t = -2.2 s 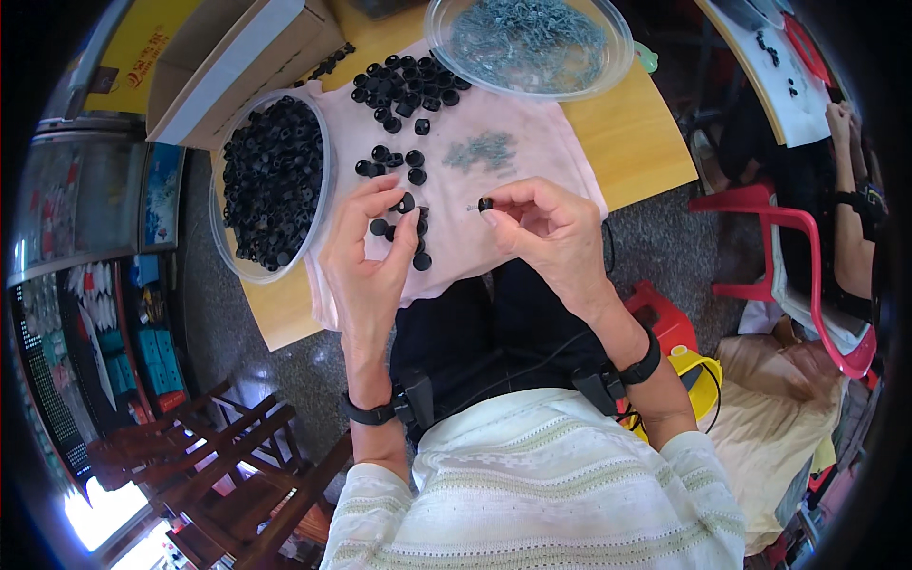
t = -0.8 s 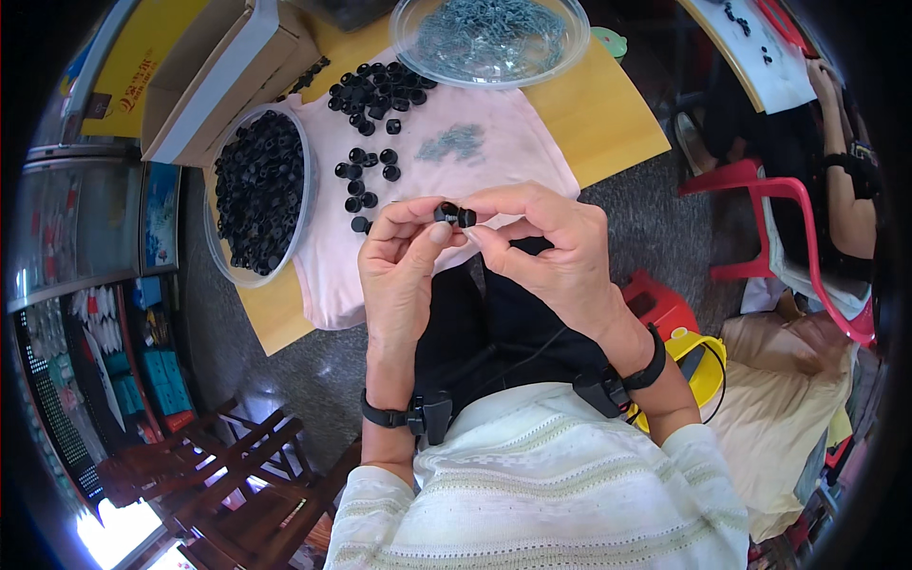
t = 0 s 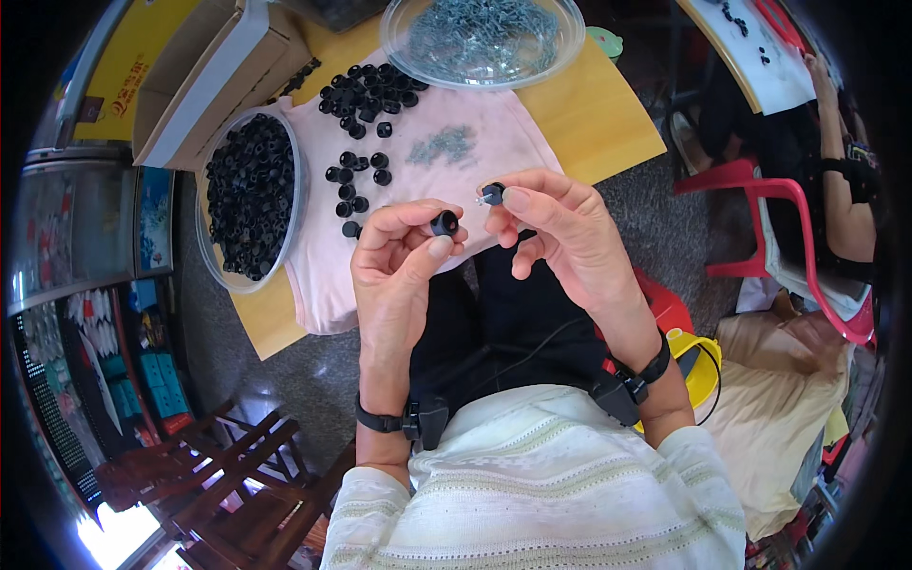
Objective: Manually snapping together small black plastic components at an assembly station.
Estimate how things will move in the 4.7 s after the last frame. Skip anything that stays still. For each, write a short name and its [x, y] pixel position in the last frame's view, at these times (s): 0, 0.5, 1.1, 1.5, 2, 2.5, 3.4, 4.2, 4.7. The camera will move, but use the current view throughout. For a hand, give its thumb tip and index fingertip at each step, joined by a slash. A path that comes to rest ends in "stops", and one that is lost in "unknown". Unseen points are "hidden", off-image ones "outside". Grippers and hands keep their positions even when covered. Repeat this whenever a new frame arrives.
black plastic cap: [445, 224] [438, 224] [438, 223] [423, 228] [423, 228] [424, 226] [438, 226] [457, 219] [465, 216]
black plastic button insert: [493, 194] [485, 210] [480, 215] [456, 227] [451, 225] [456, 219] [450, 227] [466, 221] [471, 217]
small metal spring: [480, 198] [468, 216] [463, 219] [440, 228] hidden hidden hidden hidden hidden
left hand: [442, 243]/[426, 211] [429, 241]/[421, 212] [436, 241]/[420, 209] [407, 241]/[406, 213] [405, 239]/[409, 210] [402, 234]/[415, 207] [423, 238]/[427, 211] [445, 235]/[443, 217] [456, 230]/[453, 219]
right hand: [525, 195]/[493, 185] [502, 220]/[485, 194] [491, 229]/[482, 204] [474, 244]/[467, 212] [465, 246]/[464, 216] [473, 238]/[468, 213] [472, 240]/[468, 213] [476, 243]/[473, 202] [481, 232]/[475, 198]

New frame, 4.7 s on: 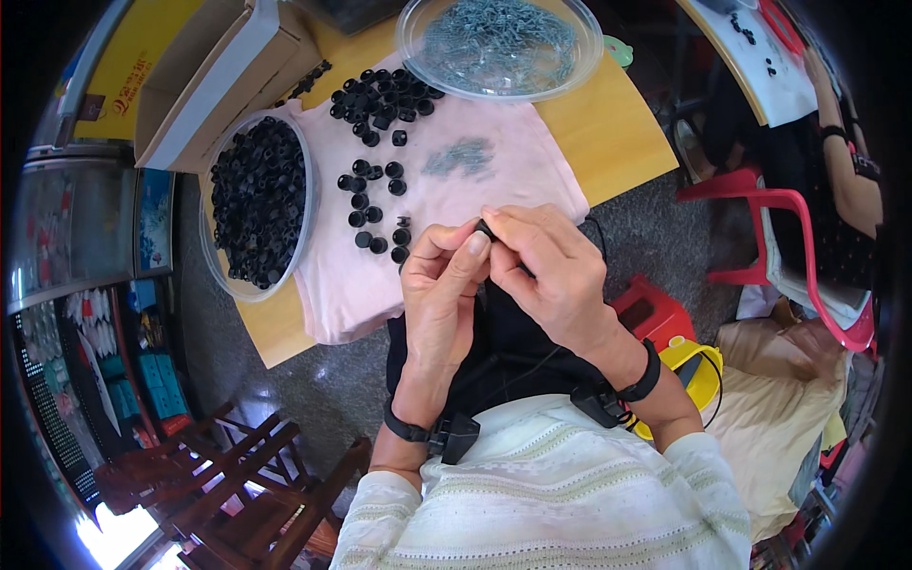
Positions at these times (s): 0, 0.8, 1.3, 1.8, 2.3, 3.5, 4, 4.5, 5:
black plastic cap: [482, 229] [472, 233] [482, 246] [479, 232] [430, 226] [457, 216] [442, 211] [437, 205] [436, 205]
black plastic button insert: [487, 231] [479, 233] [489, 246] [484, 232] [431, 226] [465, 215] [449, 206] stops
left hand: [472, 243]/[470, 232] [438, 240]/[447, 242] [458, 256]/[458, 251] [463, 258]/[457, 236] [421, 246]/[415, 213] [455, 243]/[447, 195] [442, 234]/[430, 209] [432, 228]/[425, 195] [434, 226]/[424, 196]
right hand: [496, 245]/[493, 212] [481, 250]/[481, 218] [498, 258]/[495, 236] [490, 250]/[484, 221] [466, 247]/[453, 205] [486, 220]/[471, 200] [464, 214]/[457, 193] [469, 214]/[457, 189] [470, 224]/[461, 195]

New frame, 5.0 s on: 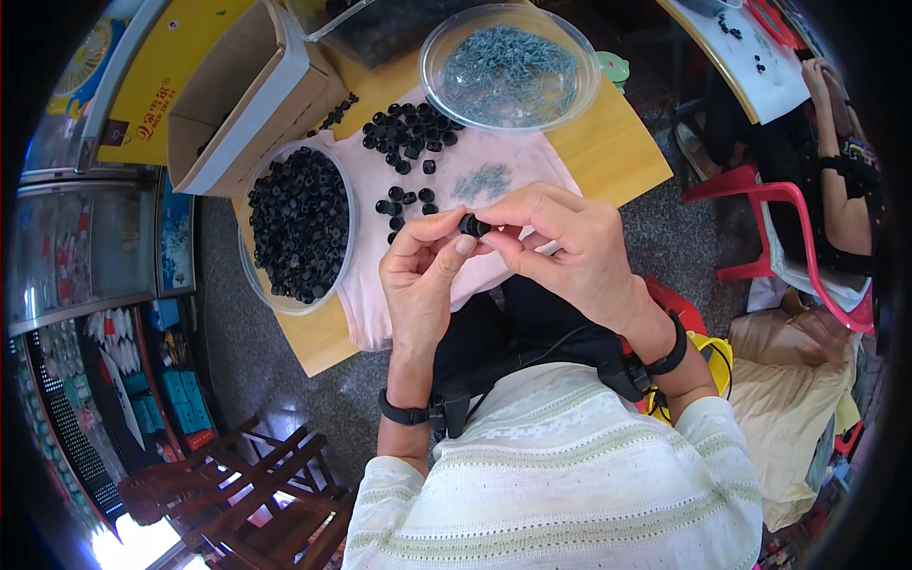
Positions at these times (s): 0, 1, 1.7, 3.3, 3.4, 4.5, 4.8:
left hand: [466, 242]/[457, 217] [467, 248]/[457, 221] [469, 251]/[457, 221] [483, 245]/[472, 231] [486, 245]/[475, 231] [389, 261]/[402, 251] [398, 274]/[391, 264]
right hand: [498, 240]/[490, 216] [507, 240]/[493, 214] [508, 242]/[496, 218] [501, 240]/[499, 209] [502, 239]/[499, 210] [440, 39]/[452, 17] [437, 0]/outside

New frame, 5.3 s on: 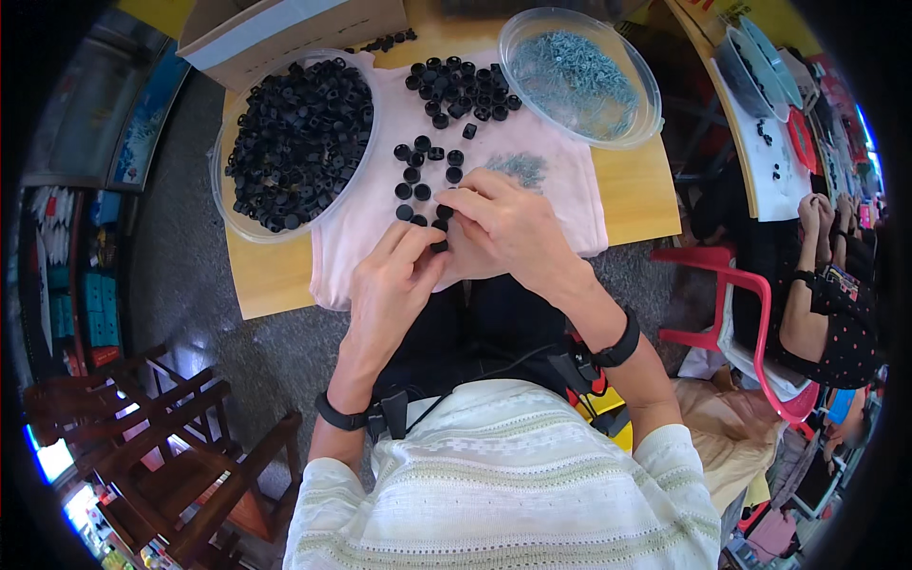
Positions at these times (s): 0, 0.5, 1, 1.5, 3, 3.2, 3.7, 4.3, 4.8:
black plastic button insert: [453, 199] [459, 191] [467, 182] [473, 186] [525, 220] [531, 219] [542, 219] [526, 231] [519, 224]
small metal spring: hidden hidden hidden hidden hidden [483, 180] [518, 221] [508, 224] [500, 226]
left hand: [442, 259]/[438, 239] [436, 247]/[431, 227] [431, 245]/[427, 234] [450, 236]/[448, 224] [463, 184]/[466, 173] [467, 189]/[471, 180] [492, 234]/[506, 216] [495, 244]/[508, 230] [403, 240]/[398, 223]
right hand: [466, 217]/[450, 200] [469, 198]/[462, 185] [475, 194]/[475, 175] [480, 200]/[485, 176] [526, 240]/[526, 227] [528, 236]/[527, 223] [554, 226]/[533, 215] [534, 237]/[522, 225] [520, 236]/[513, 223]

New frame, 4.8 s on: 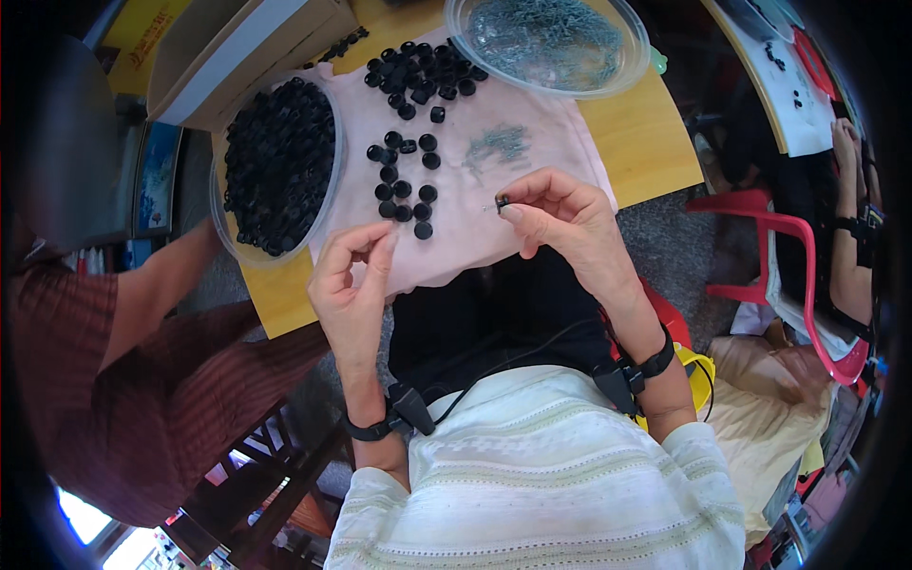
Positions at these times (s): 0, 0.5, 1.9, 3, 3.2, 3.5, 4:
black plastic button insert: [503, 204] [500, 206] [513, 203] [463, 232] [457, 238] [458, 230] [458, 229]
small metal spring: [489, 208] hidden hidden [446, 237] [443, 243] hidden hidden
black plastic cap: [423, 229] [422, 228] [354, 202] [413, 239] [418, 243] [428, 235] [434, 232]
left hand: [394, 240]/[386, 224] [431, 238]/[417, 219] [360, 219]/[345, 189] [391, 259]/[396, 221] [398, 262]/[401, 225] [405, 254]/[402, 218] [412, 252]/[402, 214]
right hand: [511, 215]/[504, 202] [507, 215]/[503, 201] [519, 209]/[517, 198] [475, 248]/[465, 220] [474, 250]/[465, 225] [474, 244]/[473, 222] [476, 244]/[480, 220]

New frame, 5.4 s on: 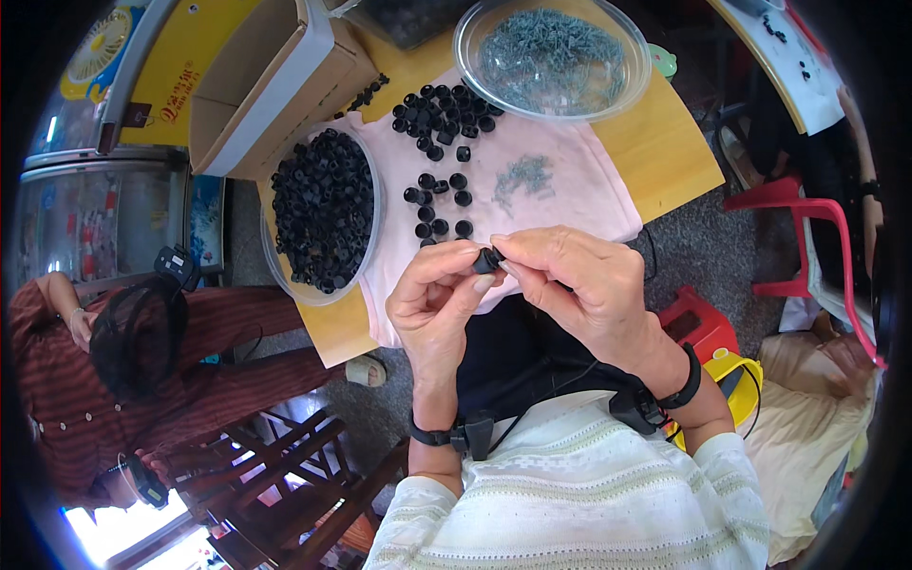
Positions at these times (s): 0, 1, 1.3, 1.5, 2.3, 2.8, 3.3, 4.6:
black plastic button insert: [494, 258] [497, 239] [508, 239] [515, 230] hidden hidden hidden hidden
black plastic cap: [484, 262] [491, 242] [502, 242] [509, 232] hidden hidden hidden hidden
left hand: [484, 280]/[467, 254] [495, 265]/[477, 250] [507, 261]/[489, 251] [514, 254]/[491, 234] [398, 262]/[400, 246] [443, 253]/[429, 235] [445, 236]/[425, 222] [438, 236]/[425, 223]
right hand: [516, 269]/[508, 245] [519, 256]/[504, 221] [523, 258]/[514, 230] [527, 248]/[521, 219] outside [538, 206]/[530, 189] [533, 223]/[531, 212] [526, 184]/[523, 177]

